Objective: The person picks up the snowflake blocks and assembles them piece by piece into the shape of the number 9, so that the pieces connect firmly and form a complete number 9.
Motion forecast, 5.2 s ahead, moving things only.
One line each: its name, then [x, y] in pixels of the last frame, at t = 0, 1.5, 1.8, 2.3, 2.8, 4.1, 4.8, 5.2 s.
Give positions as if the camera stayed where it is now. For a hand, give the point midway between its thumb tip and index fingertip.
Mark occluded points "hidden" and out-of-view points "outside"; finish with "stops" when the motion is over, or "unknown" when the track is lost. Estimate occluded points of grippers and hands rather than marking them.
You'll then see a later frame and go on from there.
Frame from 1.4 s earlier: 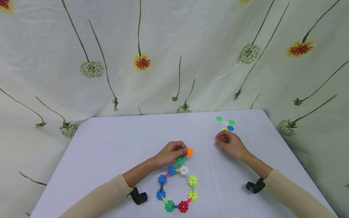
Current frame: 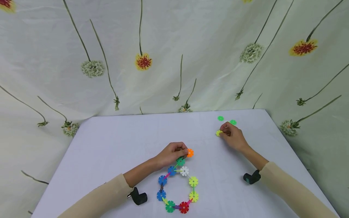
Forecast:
yellow snowflake block: [219, 133] [194, 148] [194, 149] [197, 149] [194, 147] [191, 147] stops
blue snowflake block: [232, 128] [232, 128] [232, 128] [232, 128] [232, 128] [232, 128] [212, 135] [200, 141]
right hand: [214, 132] [189, 147] [189, 147] [192, 149] [203, 142] [225, 128] [206, 133] [194, 138]

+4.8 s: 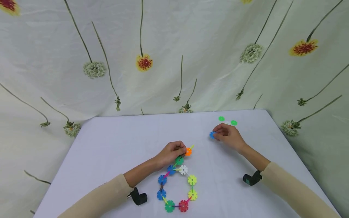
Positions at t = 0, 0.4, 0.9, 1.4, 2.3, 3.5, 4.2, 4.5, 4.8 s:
blue snowflake block: [212, 135] [200, 141] [196, 144] [197, 147] [197, 146] [192, 145] stops
white snowflake block: [228, 123] [228, 123] [228, 123] [228, 123] [228, 123] [228, 123] [222, 124] [214, 131] [208, 137]
right hand: [206, 133] [194, 138] [190, 141] [190, 144] [191, 143] [220, 122] [217, 122] [208, 130] [202, 137]

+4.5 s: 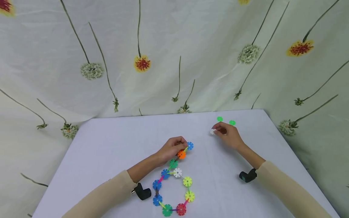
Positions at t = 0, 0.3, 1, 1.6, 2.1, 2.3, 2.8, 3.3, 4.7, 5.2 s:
multicolored snowflake block assembly: [174, 183] [174, 183] [175, 183] [179, 185] stops
white snowflake block: [213, 131] [207, 137] [198, 144] [196, 145] [198, 144] [197, 142] [193, 143] stops
green snowflake block: [220, 119] [220, 119] [220, 119] [220, 119] [220, 119] [220, 119] [220, 119] [220, 118] [200, 143] [198, 145]
right hand: [206, 130] [200, 137] [190, 145] [190, 147] [191, 145] [195, 138] [212, 120] [212, 118] [193, 140] [191, 141]

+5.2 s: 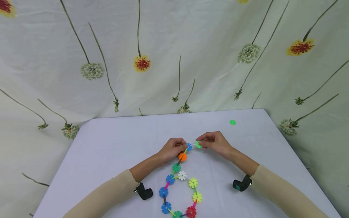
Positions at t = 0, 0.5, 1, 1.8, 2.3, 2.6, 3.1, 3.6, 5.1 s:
green snowflake block: [233, 122] [233, 122] [233, 122] [233, 122] [230, 123] [228, 126] [218, 135] [207, 142] [207, 143]
right hand: [191, 141] [189, 141] [209, 129] [227, 122] [226, 121] [222, 124] [212, 134] [201, 141] [194, 141]

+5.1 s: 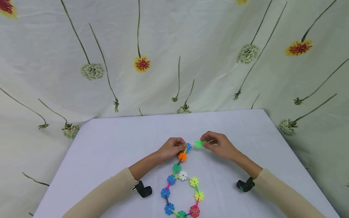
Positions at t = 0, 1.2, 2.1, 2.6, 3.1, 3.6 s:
multicolored snowflake block assembly: [182, 181] [191, 173] [185, 154] [188, 152] [188, 154] [189, 156]
orange snowflake block: [183, 157] [196, 147] [204, 144] [206, 153] [204, 162] [200, 167]
yellow snowflake block: [185, 151] [199, 143] [210, 145] [211, 157] [206, 168] [200, 173]
blue snowflake block: [189, 147] [203, 140] [215, 146] [214, 161] [206, 174] [200, 179]
white snowflake block: [194, 145] hidden [218, 151] [215, 167] [204, 179] [196, 183]
green snowflake block: [198, 144] hidden [222, 157] [216, 173] [201, 185] [191, 188]
green snowflake block: [206, 142] hidden [225, 163] [216, 180] [197, 192] [185, 193]
left hand: [180, 147] [169, 175] [165, 141] [172, 132] [180, 124] [178, 119]
right hand: [194, 141] [197, 138] [207, 146] [205, 157] [200, 169] [197, 174]

